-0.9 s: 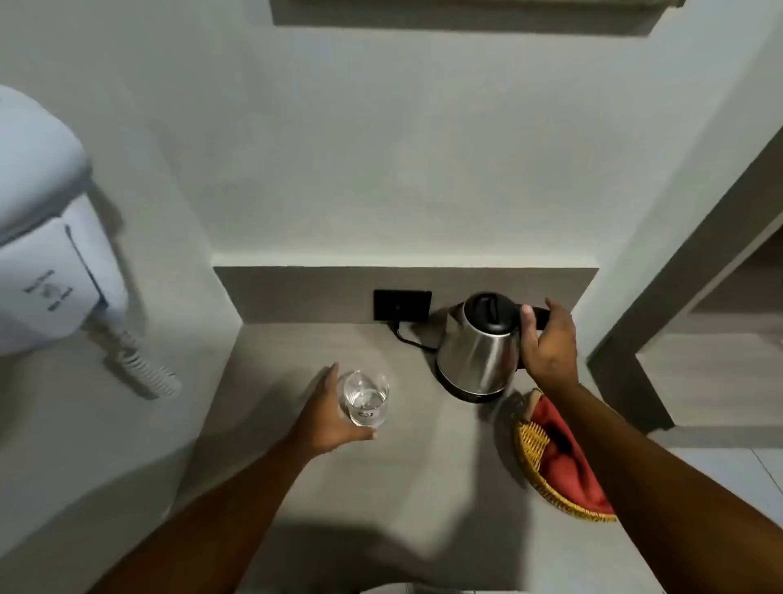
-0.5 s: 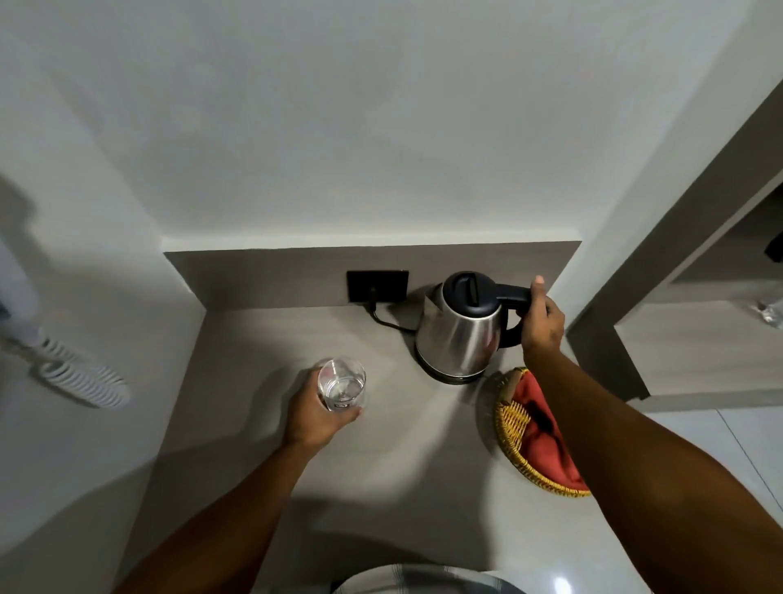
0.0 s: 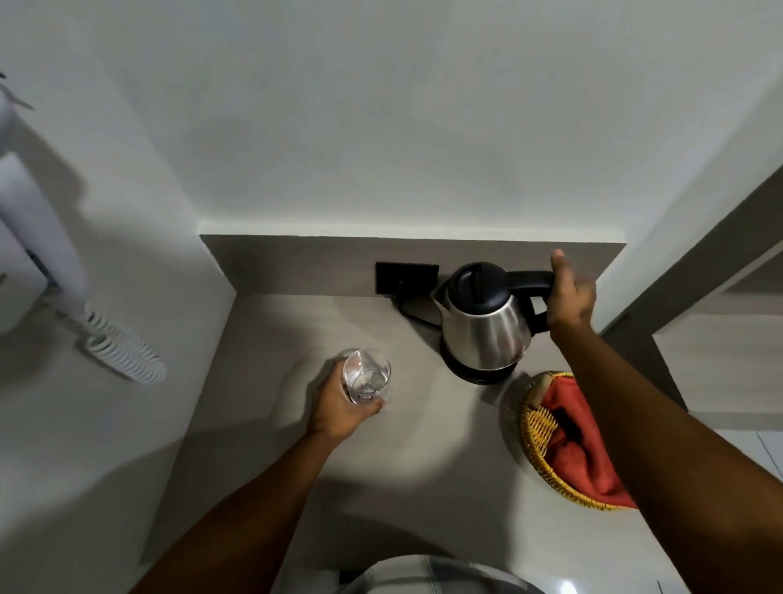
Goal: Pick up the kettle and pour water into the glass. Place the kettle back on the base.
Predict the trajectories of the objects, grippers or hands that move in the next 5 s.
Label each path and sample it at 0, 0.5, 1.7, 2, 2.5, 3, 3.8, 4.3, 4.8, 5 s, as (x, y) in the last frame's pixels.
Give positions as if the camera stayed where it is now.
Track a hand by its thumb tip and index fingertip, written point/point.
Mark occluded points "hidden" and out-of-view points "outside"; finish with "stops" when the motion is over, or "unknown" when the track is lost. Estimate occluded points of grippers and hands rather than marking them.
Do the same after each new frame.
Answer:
stainless steel electric kettle: (482, 318) (440, 334) (411, 324) (409, 320) (410, 318) (409, 319) (479, 322) (486, 322) (491, 327) (492, 326)
right hand: (558, 252)/(549, 281) (430, 263)/(444, 286) (353, 287)/(394, 297) (348, 283)/(390, 290) (347, 283)/(390, 289) (358, 279)/(396, 291) (551, 280)/(540, 295) (565, 291)/(551, 299) (573, 296)/(559, 302) (588, 301)/(564, 316)

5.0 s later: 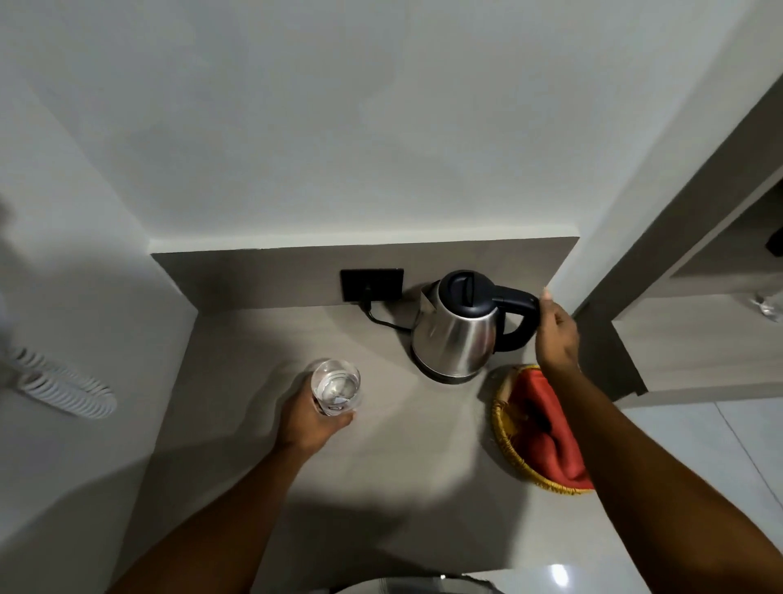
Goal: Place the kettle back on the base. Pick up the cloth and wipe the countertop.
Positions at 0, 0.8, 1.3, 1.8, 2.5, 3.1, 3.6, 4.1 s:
clear drinking glass: (335, 387) (335, 388) (336, 386) (320, 370) (293, 349) (274, 366) (311, 383) (312, 388)
red cloth: (548, 431) (538, 401) (444, 428) (422, 414) (389, 421) (313, 444) (387, 444) (416, 418)
left hand: (356, 420)/(331, 376) (360, 418)/(331, 375) (358, 418)/(330, 375) (347, 397)/(313, 358) (319, 376)/(286, 338) (299, 393)/(267, 356) (336, 411)/(305, 369) (336, 416)/(308, 373)
right hand: (545, 294)/(525, 310) (558, 409)/(554, 372) (422, 428)/(426, 395) (395, 412)/(399, 382) (368, 439)/(360, 412) (292, 476)/(271, 452) (375, 456)/(362, 427) (435, 411)/(428, 380)

